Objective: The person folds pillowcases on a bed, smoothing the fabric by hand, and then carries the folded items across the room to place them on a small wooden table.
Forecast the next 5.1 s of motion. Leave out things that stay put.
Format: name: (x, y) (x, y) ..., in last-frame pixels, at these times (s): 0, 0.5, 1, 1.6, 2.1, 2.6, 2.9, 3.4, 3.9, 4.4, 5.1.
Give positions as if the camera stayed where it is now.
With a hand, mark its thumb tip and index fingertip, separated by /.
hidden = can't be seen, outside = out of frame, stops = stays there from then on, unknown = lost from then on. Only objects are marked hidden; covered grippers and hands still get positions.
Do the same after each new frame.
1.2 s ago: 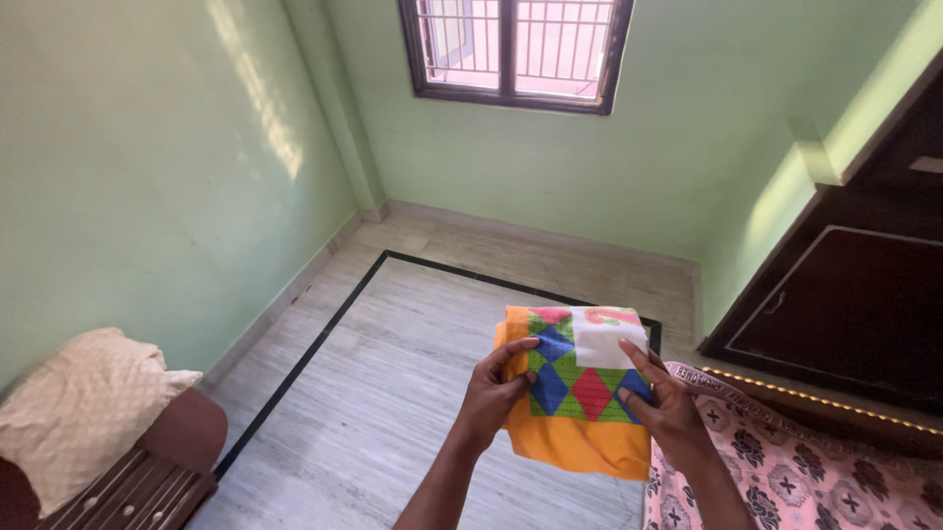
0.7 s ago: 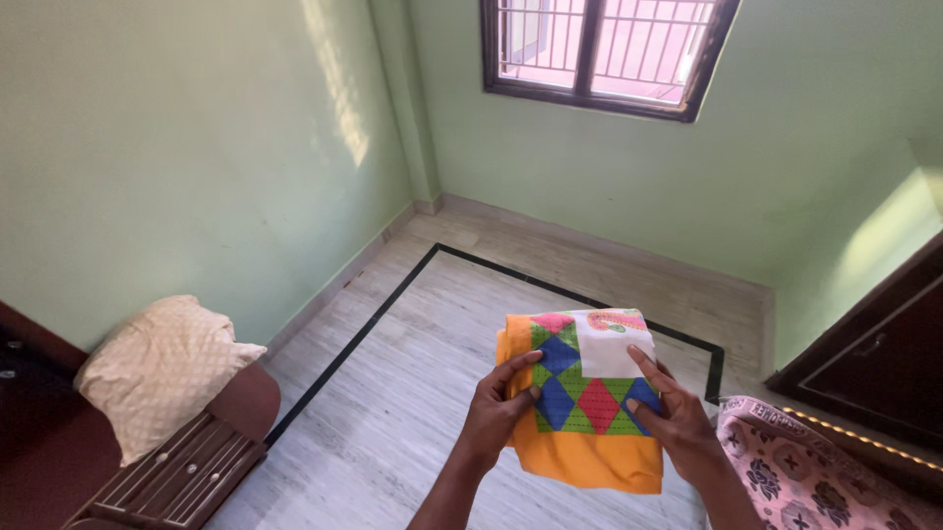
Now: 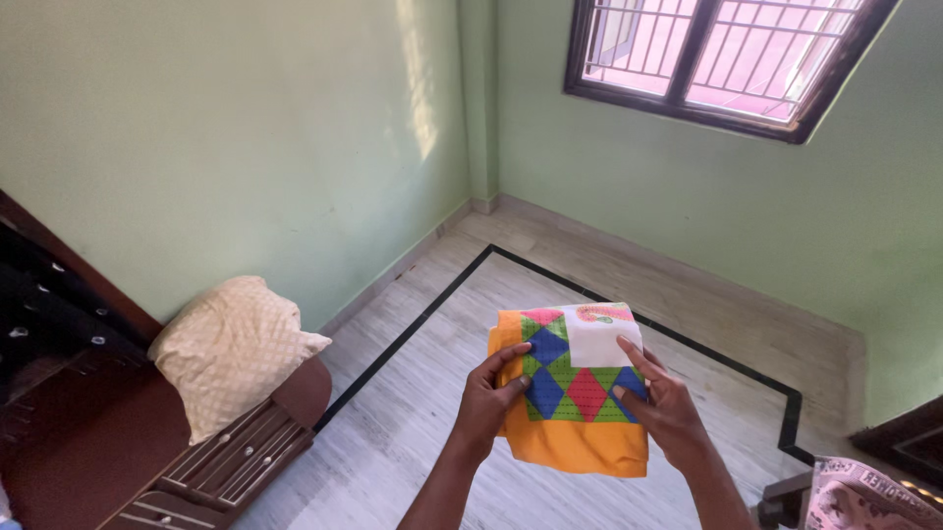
folded orange patterned pillowcase: (570, 389) (503, 374) (453, 351) (391, 319) (346, 325) (293, 343) (260, 359) (202, 405) (108, 441) (35, 452) (64, 476)
left hand: (527, 379)/(532, 348) (454, 370)/(462, 342) (409, 358)/(412, 328) (348, 325)/(348, 299) (302, 333)/(299, 311) (249, 357)/(249, 335) (211, 377)/(210, 355) (149, 431)/(147, 408) (56, 471)/(19, 452) outside (21, 510)/outside
right hand: (615, 394)/(618, 342) (544, 365)/(544, 322) (488, 338)/(485, 299) (424, 297)/(420, 268) (377, 299)/(370, 274) (325, 312)/(318, 290) (294, 327)/(283, 303) (245, 369)/(228, 344) (158, 402)/(129, 373) (90, 413)/(59, 382) (120, 448)/(88, 409)

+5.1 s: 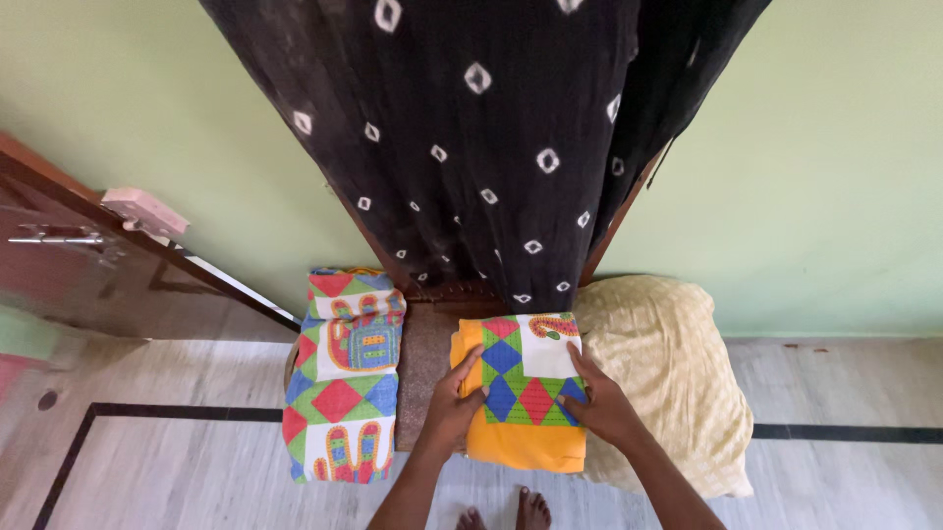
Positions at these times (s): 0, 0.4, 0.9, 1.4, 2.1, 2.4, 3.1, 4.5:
folded orange patterned pillowcase: (522, 390) (519, 401) (519, 404) (520, 393) (515, 390) (514, 388) (502, 385) (502, 385)
left hand: (487, 392)/(483, 345) (485, 403)/(487, 366) (486, 404)/(491, 374) (496, 396)/(499, 366) (490, 425)/(485, 388) (480, 425)/(475, 391) (478, 406)/(482, 396) (518, 300)/(520, 287)
right hand: (562, 401)/(570, 340) (558, 419)/(567, 355) (551, 423)/(560, 366) (550, 411)/(559, 362) (536, 434)/(546, 396) (541, 433)/(545, 400) (540, 399)/(536, 386) (665, 311)/(658, 299)

